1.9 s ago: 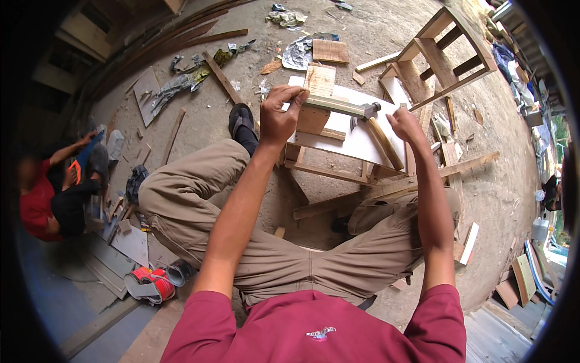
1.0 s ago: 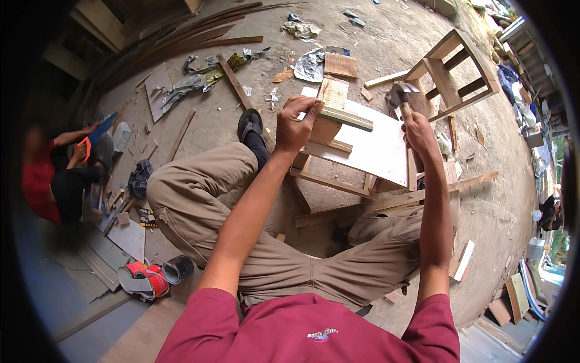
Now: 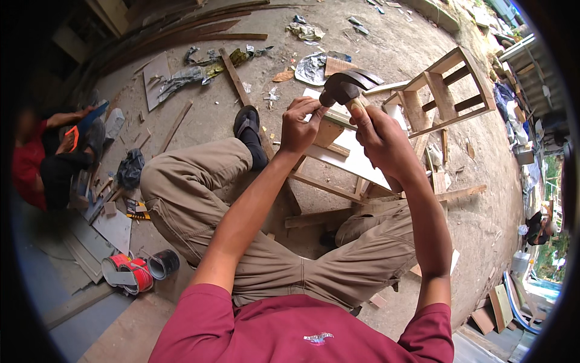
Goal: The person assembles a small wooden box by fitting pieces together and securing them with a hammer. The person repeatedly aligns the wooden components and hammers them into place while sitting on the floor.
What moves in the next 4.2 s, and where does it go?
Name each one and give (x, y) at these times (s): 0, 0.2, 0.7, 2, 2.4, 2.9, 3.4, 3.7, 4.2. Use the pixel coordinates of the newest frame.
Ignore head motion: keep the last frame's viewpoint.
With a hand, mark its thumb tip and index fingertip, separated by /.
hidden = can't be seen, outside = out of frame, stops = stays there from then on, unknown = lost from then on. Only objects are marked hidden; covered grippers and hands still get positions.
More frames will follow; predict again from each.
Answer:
left hand: (325, 109)/(324, 102) (325, 109)/(324, 103) (327, 108)/(324, 102) (329, 120)/(323, 104) (322, 130)/(324, 108) stops

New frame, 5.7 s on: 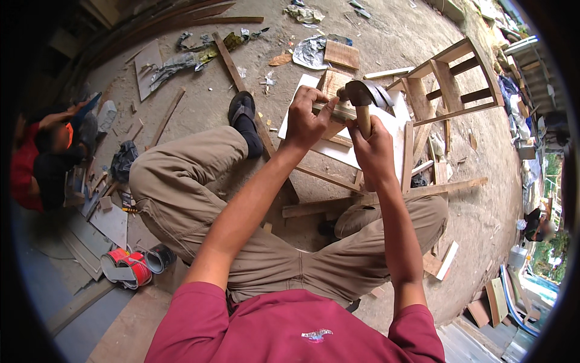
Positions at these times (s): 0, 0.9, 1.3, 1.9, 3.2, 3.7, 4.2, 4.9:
claw hammer with wooden handle: (363, 117) (364, 107) (358, 109) (379, 109) (371, 113) (362, 138) (367, 138) (383, 129)
left hand: (337, 100)/(325, 101) (338, 100)/(327, 102) (337, 101)/(325, 102) (345, 121)/(329, 100) (342, 124)/(329, 101) (347, 126)/(331, 101) (347, 126)/(331, 102) (350, 115)/(335, 104)
right hand: (351, 120)/(357, 128) (349, 119)/(361, 124) (349, 120)/(359, 125) (365, 112)/(367, 120) (354, 116)/(360, 121) (362, 130)/(351, 143) (360, 130)/(352, 144) (373, 124)/(368, 136)

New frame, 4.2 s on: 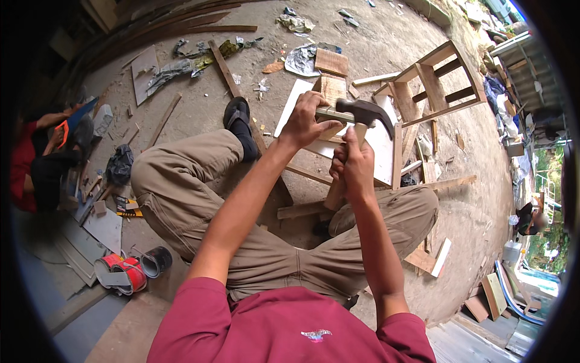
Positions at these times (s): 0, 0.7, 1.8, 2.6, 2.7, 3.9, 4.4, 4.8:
claw hammer with wooden handle: (357, 134) (371, 127) (365, 137) (365, 135) (365, 135) (365, 135) (365, 135) (377, 124)
left hand: (339, 126)/(323, 105) (341, 116)/(326, 106) (337, 121)/(318, 100) (315, 102)/(316, 111) (315, 103)/(315, 112) (315, 103)/(312, 121) (320, 102)/(327, 111) (322, 106)/(322, 117)
right hand: (351, 127)/(343, 141) (362, 122)/(358, 135) (355, 133)/(352, 146) (354, 131)/(355, 144) (354, 131)/(355, 144) (352, 132)/(355, 143) (354, 133)/(356, 143) (361, 127)/(358, 136)

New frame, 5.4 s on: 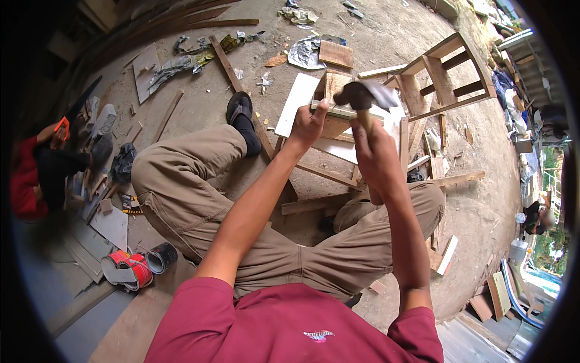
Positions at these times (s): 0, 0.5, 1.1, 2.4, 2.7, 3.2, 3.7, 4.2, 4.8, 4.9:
claw hammer with wooden handle: (364, 119) (368, 127) (366, 127) (366, 119) (365, 117) (367, 119) (379, 116) (373, 119) (359, 138) (368, 138)
left hand: (325, 101)/(322, 112) (329, 103)/(319, 95) (334, 120)/(324, 103) (323, 106)/(322, 101) (320, 103)/(325, 106) (329, 101)/(334, 106) (329, 100)/(333, 105) (327, 100)/(331, 108) (332, 101)/(334, 112) (330, 100)/(334, 107)
right hand: (354, 122)/(359, 129) (359, 126)/(360, 140) (356, 127)/(360, 141) (356, 125)/(366, 116) (355, 125)/(366, 118) (358, 120)/(367, 107) (373, 119)/(371, 133) (366, 122)/(367, 129) (366, 129)/(347, 139) (376, 131)/(355, 137)

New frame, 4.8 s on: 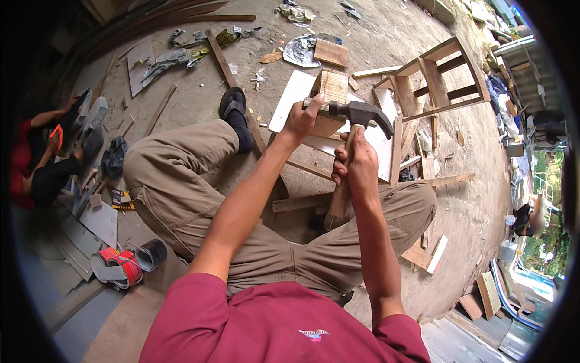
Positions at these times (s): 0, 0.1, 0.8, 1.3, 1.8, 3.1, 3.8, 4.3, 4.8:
claw hammer with wooden handle: (354, 137) (363, 137) (364, 130) (366, 126) (361, 124) (409, 108) (382, 113) (386, 120) (380, 126)
left hand: (327, 99)/(328, 110) (325, 98)/(328, 105) (326, 98)/(326, 110) (325, 93)/(331, 103) (329, 100)/(334, 114) (331, 99)/(333, 114) (330, 102)/(333, 113) (310, 86)/(319, 96) (310, 89)/(327, 102)
right hand: (362, 128)/(342, 137) (371, 130)/(350, 136) (366, 126)/(349, 136) (359, 124)/(357, 140) (355, 122)/(356, 135) (402, 109)/(388, 125) (378, 115)/(377, 127) (380, 122)/(380, 132) (373, 123)/(370, 142)

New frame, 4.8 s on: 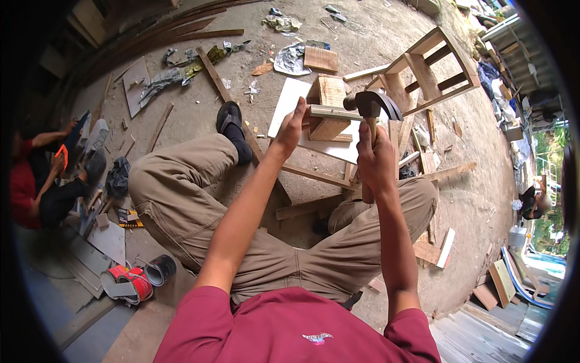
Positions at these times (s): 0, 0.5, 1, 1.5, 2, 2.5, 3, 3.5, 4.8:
claw hammer with wooden handle: (370, 125) (356, 113) (385, 120) (403, 154) (385, 149) (352, 150) (359, 147) (359, 147) (336, 138)
small wooden box: (328, 109) (326, 111) (330, 109) (320, 64) (331, 111) (318, 122) (326, 126) (324, 129) (314, 108)
left hand: (299, 97)/(319, 107) (305, 101)/(315, 104) (329, 134)/(320, 120) (320, 89)/(320, 88) (316, 141)/(326, 135) (306, 153)/(304, 151) (273, 117)/(280, 119) (324, 125)/(316, 112) (325, 127)/(313, 104)
right hand: (363, 123)/(363, 141) (348, 118)/(356, 125) (381, 115)/(373, 128) (402, 146)/(392, 155) (368, 141)/(371, 152) (332, 151)/(343, 155) (344, 150)/(352, 152) (343, 154)/(351, 153) (335, 148)/(341, 141)

